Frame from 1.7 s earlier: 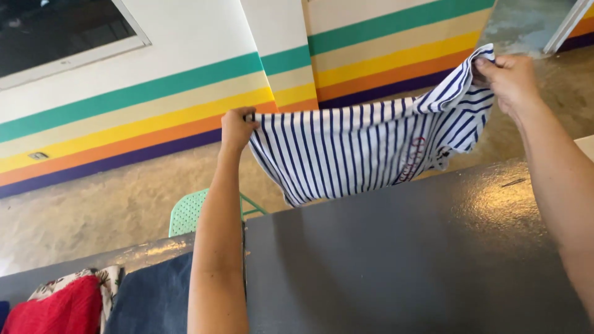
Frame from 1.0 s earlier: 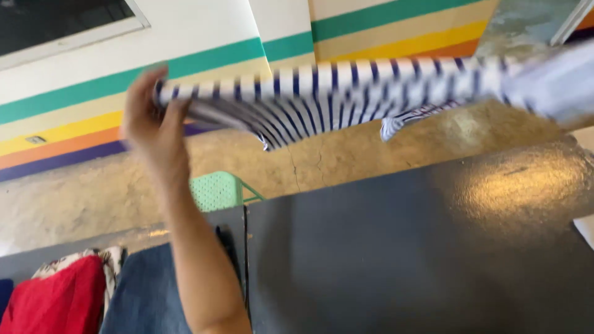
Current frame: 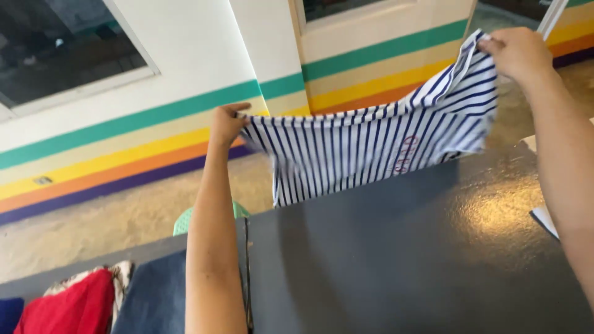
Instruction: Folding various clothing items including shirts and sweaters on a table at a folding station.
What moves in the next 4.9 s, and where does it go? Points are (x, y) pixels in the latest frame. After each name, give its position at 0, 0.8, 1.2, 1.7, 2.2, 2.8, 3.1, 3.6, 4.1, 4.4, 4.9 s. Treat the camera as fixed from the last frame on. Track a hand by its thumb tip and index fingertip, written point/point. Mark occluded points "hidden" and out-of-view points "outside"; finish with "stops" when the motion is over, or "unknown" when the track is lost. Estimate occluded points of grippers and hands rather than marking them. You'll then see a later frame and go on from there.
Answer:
white and navy striped T-shirt: (371, 144) (361, 147) (361, 151) (356, 146) (384, 234) (368, 213) (366, 207) (368, 210) (369, 160) (379, 216) (376, 220)
left hand: (246, 122)/(250, 105) (242, 134)/(244, 123) (241, 140)/(245, 136) (231, 139)/(239, 133) (237, 264)/(236, 256) (261, 224)/(257, 227) (254, 224)/(255, 212) (256, 226)/(254, 226) (239, 203)/(234, 198) (258, 249)/(249, 247) (249, 266)/(243, 260)
right hand: (480, 40)/(484, 57) (473, 64)/(466, 66) (468, 74)/(462, 76) (478, 72)/(472, 69) unknown

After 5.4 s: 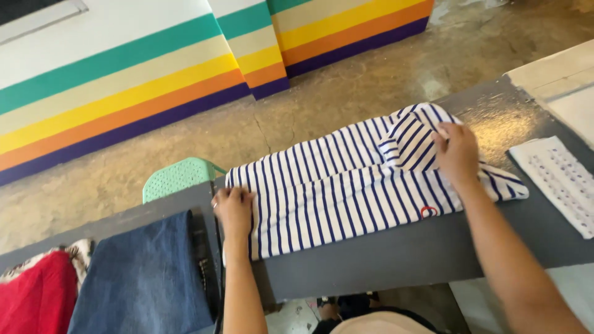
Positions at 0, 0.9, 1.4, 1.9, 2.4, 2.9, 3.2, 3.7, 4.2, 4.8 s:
white and navy striped T-shirt: (357, 186) (362, 183) (366, 180) (370, 189) (368, 207) (370, 205) (368, 203) (355, 224) stops
left hand: (251, 197)/(244, 191) (387, 172)/(397, 174) (361, 145)/(371, 135) (302, 143)/(293, 135) (311, 139)/(305, 136) (314, 164)/(303, 156) (290, 175)/(286, 154) (221, 227)/(230, 215) (225, 241)/(236, 227) (411, 175)/(390, 153)
right hand: (437, 135)/(442, 127) (467, 157)/(462, 148) (471, 120)/(467, 117) (421, 125)/(434, 112) (419, 103)/(436, 98) (417, 110)/(434, 117) (425, 108)/(432, 109) (477, 193)/(472, 184) (478, 202)/(475, 196) (461, 169)/(466, 166)

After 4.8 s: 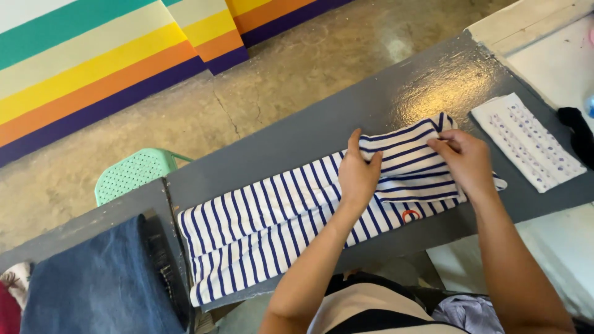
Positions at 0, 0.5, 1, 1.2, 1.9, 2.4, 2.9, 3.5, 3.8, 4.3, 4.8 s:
white and navy striped T-shirt: (329, 206) (341, 199) (327, 203) (320, 201) (402, 176) (389, 180) (376, 171) (338, 198) (347, 190) (243, 267) outside
left hand: (379, 152)/(357, 130) (231, 200)/(208, 205) (184, 208)/(181, 210) (188, 187)/(178, 165) (365, 160)/(358, 137) (337, 172)/(305, 154) (373, 180)/(372, 161) (300, 204)/(286, 195) (329, 192)/(303, 185) (198, 267)/(197, 242) outside
right hand: (429, 141)/(434, 137) (330, 209)/(316, 191) (282, 241)/(269, 206) (307, 208)/(295, 180) (437, 143)/(438, 130) (391, 151)/(404, 130) (427, 151)/(401, 156) (409, 175)/(416, 167) (357, 189)/(382, 179) (263, 233)/(266, 214) outside

